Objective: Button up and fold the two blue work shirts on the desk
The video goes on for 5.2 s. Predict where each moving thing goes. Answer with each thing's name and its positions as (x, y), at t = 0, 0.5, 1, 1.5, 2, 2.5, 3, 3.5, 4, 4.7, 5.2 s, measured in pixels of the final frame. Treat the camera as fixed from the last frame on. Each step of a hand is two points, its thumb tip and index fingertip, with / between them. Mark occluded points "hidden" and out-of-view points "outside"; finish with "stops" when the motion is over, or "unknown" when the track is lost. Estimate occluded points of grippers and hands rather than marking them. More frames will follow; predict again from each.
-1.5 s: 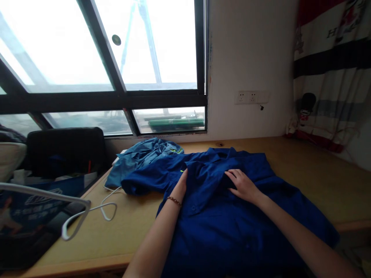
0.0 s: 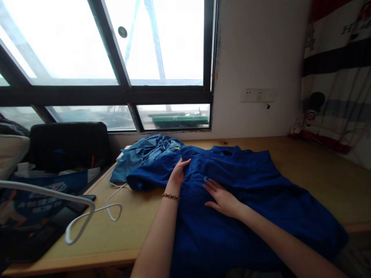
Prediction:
dark blue work shirt: (238, 205) (239, 202) (242, 203) (240, 201) (237, 201) (238, 200) (237, 199) (240, 203) (243, 203) (242, 202) (242, 195)
left hand: (191, 161)/(191, 156) (191, 168)/(188, 160) (191, 166)/(194, 163) (175, 160)/(166, 155) (164, 155)/(150, 151) (198, 165)/(200, 164) (197, 169)/(194, 163) (197, 169)/(191, 163) (215, 180)/(213, 181) (205, 161)/(205, 159) (196, 156)/(198, 154)

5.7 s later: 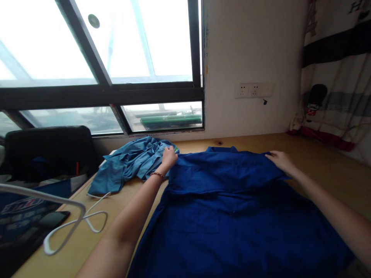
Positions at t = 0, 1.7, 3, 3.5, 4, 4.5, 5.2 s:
dark blue work shirt: (229, 208) (232, 187) (237, 198) (239, 198) (238, 206) (240, 207) (240, 210)
left hand: (180, 157)/(178, 153) (175, 124)/(173, 122) (167, 195)/(181, 180) (177, 198)/(182, 194) (163, 204)/(174, 195) (168, 208)/(180, 200) (174, 242)/(189, 230)
right hand: (268, 156)/(269, 155) (265, 119)/(269, 117) unknown

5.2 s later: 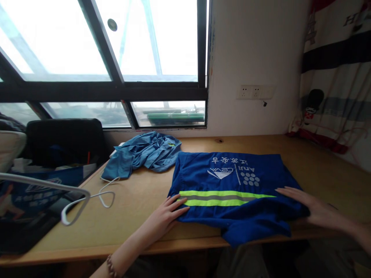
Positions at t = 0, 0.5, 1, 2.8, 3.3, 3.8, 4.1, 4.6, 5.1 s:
dark blue work shirt: (233, 192) (245, 188) (268, 192) hidden (281, 169) stops
light blue work shirt: (144, 152) (144, 152) (144, 152) (147, 150) (155, 159) (189, 165) (191, 161) (187, 164) (177, 173)
left hand: (177, 216)/(190, 208) (188, 188)/(191, 187) (197, 184)/(208, 174) (169, 169)/(165, 162) (190, 179)/(191, 180) (190, 179)/(191, 169) (178, 171)/(177, 170) (152, 156)/(153, 158) (193, 183)/(196, 171)
right hand: (298, 217)/(282, 192) (299, 224)/(281, 208) (277, 231)/(263, 220) unknown

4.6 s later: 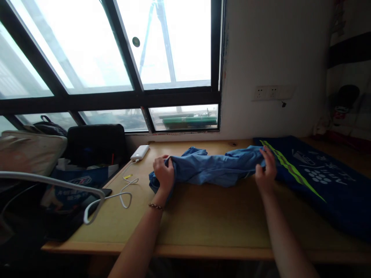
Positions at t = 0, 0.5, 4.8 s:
light blue work shirt: (212, 167) (202, 174) (215, 219)
left hand: (171, 158)/(171, 160) (210, 186)/(212, 175) (213, 277)/(227, 255)
right hand: (265, 163)/(266, 151) (254, 164)/(261, 151) unknown

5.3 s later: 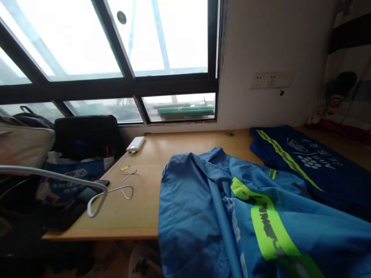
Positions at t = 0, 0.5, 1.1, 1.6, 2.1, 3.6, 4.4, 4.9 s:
light blue work shirt: (206, 190) (199, 175) (202, 177) (203, 183) (204, 190) (206, 178) (222, 191) (211, 190)

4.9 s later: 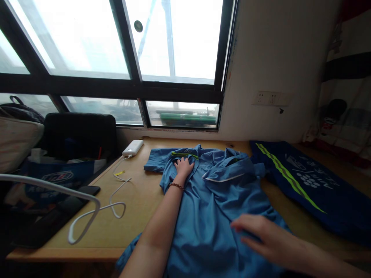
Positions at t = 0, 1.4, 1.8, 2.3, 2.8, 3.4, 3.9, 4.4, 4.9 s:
left hand: (193, 163)/(188, 160) (193, 163)/(188, 159) (193, 163)/(188, 159) (193, 163)/(187, 159) (195, 170)/(185, 164) (206, 150)/(207, 152) unknown
right hand: (250, 242)/(237, 233) (261, 184)/(263, 184) (236, 145)/(237, 143) (206, 176)/(209, 167) (214, 183)/(213, 172) (219, 165)/(216, 161) (211, 171)/(212, 165) (212, 170)/(212, 167) (216, 162)/(213, 164)

